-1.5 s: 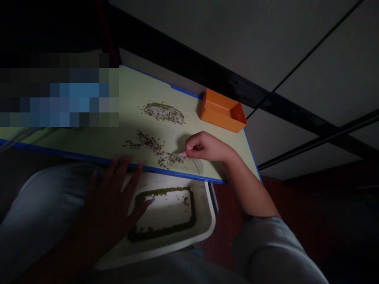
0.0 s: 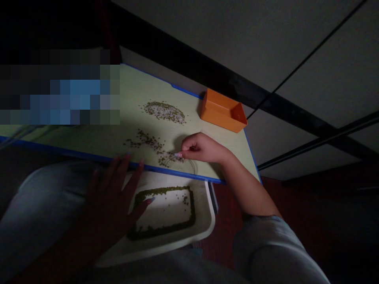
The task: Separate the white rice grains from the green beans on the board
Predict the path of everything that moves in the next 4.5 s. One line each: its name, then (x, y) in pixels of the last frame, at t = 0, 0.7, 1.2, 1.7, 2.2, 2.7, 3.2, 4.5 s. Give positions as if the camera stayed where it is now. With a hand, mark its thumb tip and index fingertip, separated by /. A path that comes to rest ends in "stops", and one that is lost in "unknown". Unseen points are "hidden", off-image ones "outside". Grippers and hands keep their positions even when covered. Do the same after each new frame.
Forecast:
left hand: (153, 199)/(142, 165) (153, 199)/(142, 165) (153, 199)/(142, 164) (153, 199)/(143, 165) (148, 196)/(142, 165) (153, 200)/(143, 165) (145, 196)/(142, 166) (144, 197)/(139, 166)
right hand: (178, 157)/(191, 159) (180, 154)/(192, 158) (184, 153)/(194, 157) (184, 156)/(194, 159) (182, 155)/(192, 158) (183, 156)/(193, 159) (183, 156)/(193, 159) (180, 156)/(187, 160)

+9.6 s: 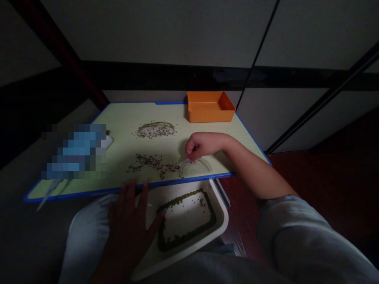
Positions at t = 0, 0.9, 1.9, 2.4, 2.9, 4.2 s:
clear plastic protractor: (194, 166) (197, 165) (195, 165) (194, 167) (191, 169) (197, 158)
right hand: (188, 163)/(196, 164) (190, 161)/(197, 162) (188, 162)/(196, 162) (189, 163)/(195, 164) (185, 164)/(193, 165) (193, 153)/(199, 154)

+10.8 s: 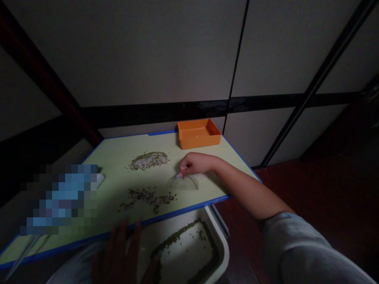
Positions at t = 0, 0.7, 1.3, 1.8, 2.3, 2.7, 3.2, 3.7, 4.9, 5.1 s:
clear plastic protractor: (182, 181) (186, 185) (195, 183) (193, 192) (193, 195) (189, 194) (197, 182) (189, 178) (193, 189) (193, 189)
right hand: (179, 178)/(187, 178) (182, 181)/(189, 181) (191, 179)/(195, 180) (189, 189)/(194, 189) (187, 191)/(194, 191) (186, 189)/(193, 190) (193, 177)/(198, 178) (185, 174)/(193, 176) (188, 185)/(197, 184) (188, 185)/(198, 184)

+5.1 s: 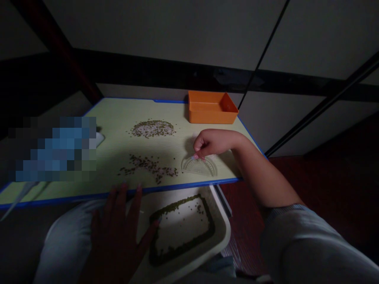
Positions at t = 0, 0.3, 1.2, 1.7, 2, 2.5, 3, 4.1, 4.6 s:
clear plastic protractor: (199, 165) (198, 167) (199, 169) (192, 167) (194, 162) (192, 159) (196, 145) (166, 173) (173, 163)
right hand: (194, 160)/(205, 161) (194, 162)/(204, 163) (195, 163)/(203, 165) (190, 161)/(199, 163) (192, 155)/(201, 158) (191, 153)/(199, 156) (195, 137)/(203, 141) (160, 169)/(176, 167) (171, 157)/(183, 158)

